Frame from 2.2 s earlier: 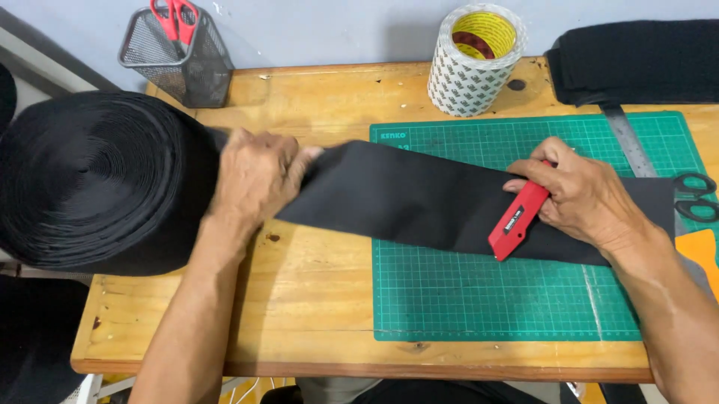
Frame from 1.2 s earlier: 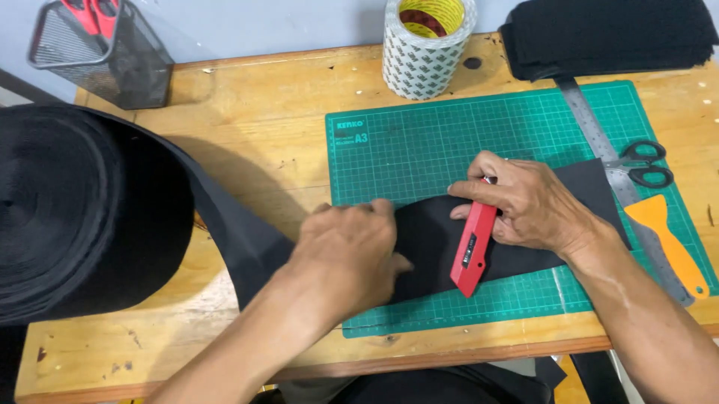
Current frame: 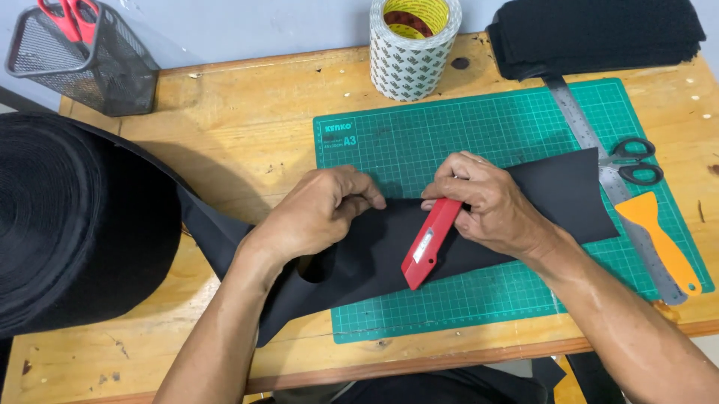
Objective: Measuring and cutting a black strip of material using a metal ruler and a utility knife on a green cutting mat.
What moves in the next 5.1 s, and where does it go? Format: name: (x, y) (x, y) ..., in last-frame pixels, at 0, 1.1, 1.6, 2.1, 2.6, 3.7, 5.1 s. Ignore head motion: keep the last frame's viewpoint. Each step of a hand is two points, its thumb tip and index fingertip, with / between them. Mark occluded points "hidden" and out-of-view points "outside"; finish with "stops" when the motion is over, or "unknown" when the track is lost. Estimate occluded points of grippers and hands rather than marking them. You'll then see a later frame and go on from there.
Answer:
black fabric strip: (388, 249) (428, 241) (413, 239) (414, 239) (445, 233) (450, 232) (453, 232)
red utility knife: (433, 239) (465, 149) (453, 124) stops
orange plastic scraper: (656, 237) (656, 237) (656, 237) (656, 237) (654, 222) (680, 246) (711, 249)
left hand: (365, 204)/(380, 207) (364, 203)/(380, 212) (400, 300)/(383, 217) (391, 303)/(383, 211) stops
right hand: (424, 201)/(420, 200) (524, 143)/(508, 114) (428, 297)/(435, 273) (432, 281)/(437, 272) (656, 209)/(656, 204) (647, 270)/(701, 267) (654, 262)/(652, 262)

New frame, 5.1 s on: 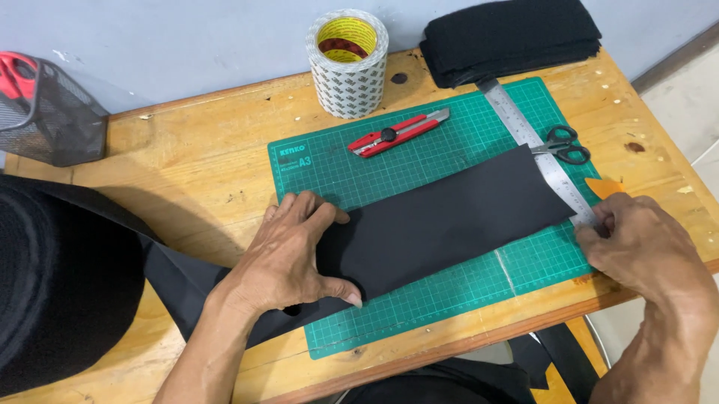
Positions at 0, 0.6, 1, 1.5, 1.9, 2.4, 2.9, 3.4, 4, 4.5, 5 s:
black fabric strip: (410, 233) (402, 238) (401, 239) (412, 231) (405, 235) (404, 211) (371, 239) (381, 248) (387, 249) (391, 245) (393, 241)
metal ruler: (550, 171) (553, 150) (597, 127) (364, 232) (353, 244) (343, 231) (353, 265) (354, 265) (359, 265) stops
left hand: (361, 306)/(344, 224) (361, 306)/(344, 223) (359, 304)/(343, 223) (350, 290)/(310, 248) (348, 281)/(321, 248) (360, 269)/(367, 261) (369, 286)/(334, 212) (365, 287)/(338, 220) (368, 288)/(348, 220) (366, 285)/(349, 225) (370, 281)/(346, 218)
right hand: (592, 234)/(592, 235) (601, 212)/(620, 244) (654, 231)/(653, 190) (420, 330)/(407, 264) (372, 335)/(376, 285) (388, 292)/(382, 262) (383, 264)/(380, 222) (387, 227)/(375, 209) (387, 225)/(374, 204) (386, 223)/(375, 202) (386, 209)/(376, 202)

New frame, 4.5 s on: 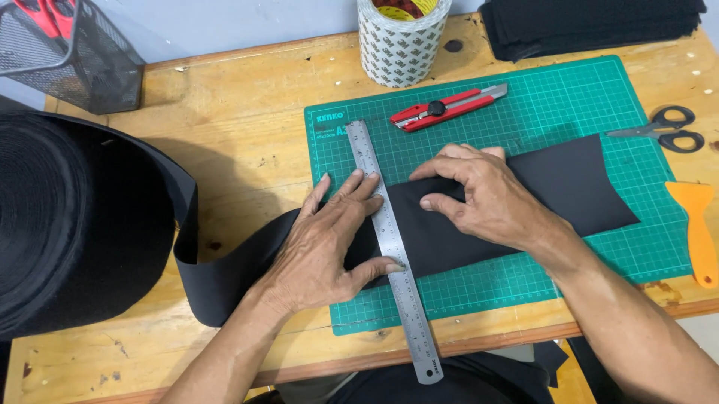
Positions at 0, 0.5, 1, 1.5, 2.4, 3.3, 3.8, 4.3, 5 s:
black fabric strip: (425, 230) (428, 226) (421, 236) (429, 199) (428, 197) (423, 239) (423, 241) (422, 234) (418, 203)
right hand: (421, 206)/(411, 182) (423, 191)/(412, 183) (426, 207)/(417, 173) (430, 272)/(429, 250) (431, 257)/(447, 265) (418, 221)/(408, 176) (415, 222)/(405, 186) (420, 196)/(402, 182) (424, 297)/(417, 262)

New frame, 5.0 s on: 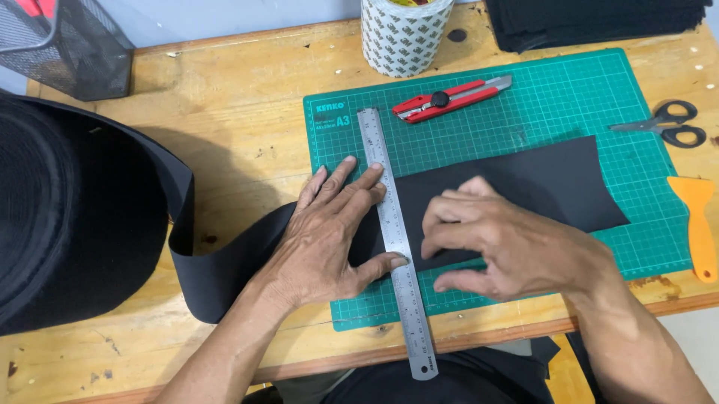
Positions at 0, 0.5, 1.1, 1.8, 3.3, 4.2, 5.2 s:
black fabric strip: (425, 196) (430, 195) (430, 192) (428, 209) (420, 244) (420, 244) (421, 221)
metal ruler: (397, 241) (398, 240) (398, 241) (397, 240) (383, 214) (398, 180) (374, 167)
left hand: (401, 266)/(385, 196) (404, 266)/(387, 193) (405, 265)/(387, 191) (404, 265)/(387, 192) (366, 224)/(332, 157) (305, 189)/(289, 136) (405, 257)/(387, 171)
right hand: (429, 293)/(421, 258) (430, 261)/(442, 264) (430, 263)/(439, 265) (418, 224)/(402, 178) (352, 165)/(381, 140) (397, 164)/(389, 152) (444, 278)/(424, 226)

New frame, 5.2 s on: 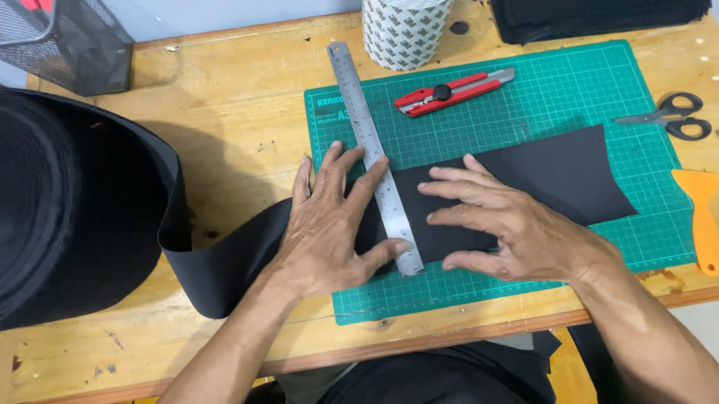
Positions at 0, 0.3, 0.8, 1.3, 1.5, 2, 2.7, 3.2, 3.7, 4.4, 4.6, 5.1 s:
black fabric strip: (421, 213) (423, 219) (422, 224) (422, 224) (422, 224) (423, 223) (426, 190) (428, 187) (428, 185) (420, 182) stops
metal ruler: (374, 159) (376, 157) (374, 151) (376, 149) (375, 150) (377, 149) (376, 149) (377, 148) (376, 151) (371, 144) stops
left hand: (406, 249)/(387, 163) (400, 244)/(387, 167) (396, 244)/(391, 171) (400, 254)/(394, 173) (400, 255)/(394, 173) (399, 256)/(392, 173) (401, 257)/(392, 173) (400, 258)/(392, 173) (399, 259)/(392, 174) (395, 255)/(388, 172) (393, 234)/(388, 173) (391, 231)/(377, 162)
right hand: (444, 270)/(425, 219) (445, 264)/(433, 241) (446, 261)/(441, 255) (446, 264)/(437, 256) (446, 264)/(437, 256) (446, 264)/(436, 257) (437, 267)/(433, 259) (436, 265)/(439, 258) (436, 264)/(439, 259) (443, 272)/(399, 254) stops

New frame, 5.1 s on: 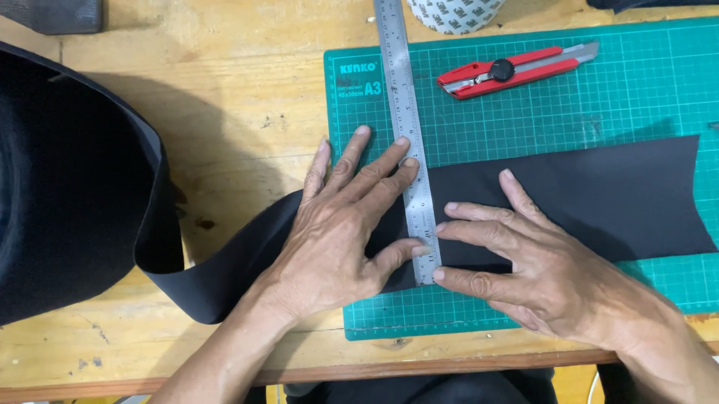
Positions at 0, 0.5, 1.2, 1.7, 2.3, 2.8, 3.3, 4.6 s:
right hand: (476, 292)/(433, 277) (475, 282)/(439, 258) (474, 287)/(440, 260) (475, 287)/(440, 259) (475, 284)/(442, 260) (476, 286)/(440, 264) (476, 286)/(442, 266) (470, 287)/(467, 279)

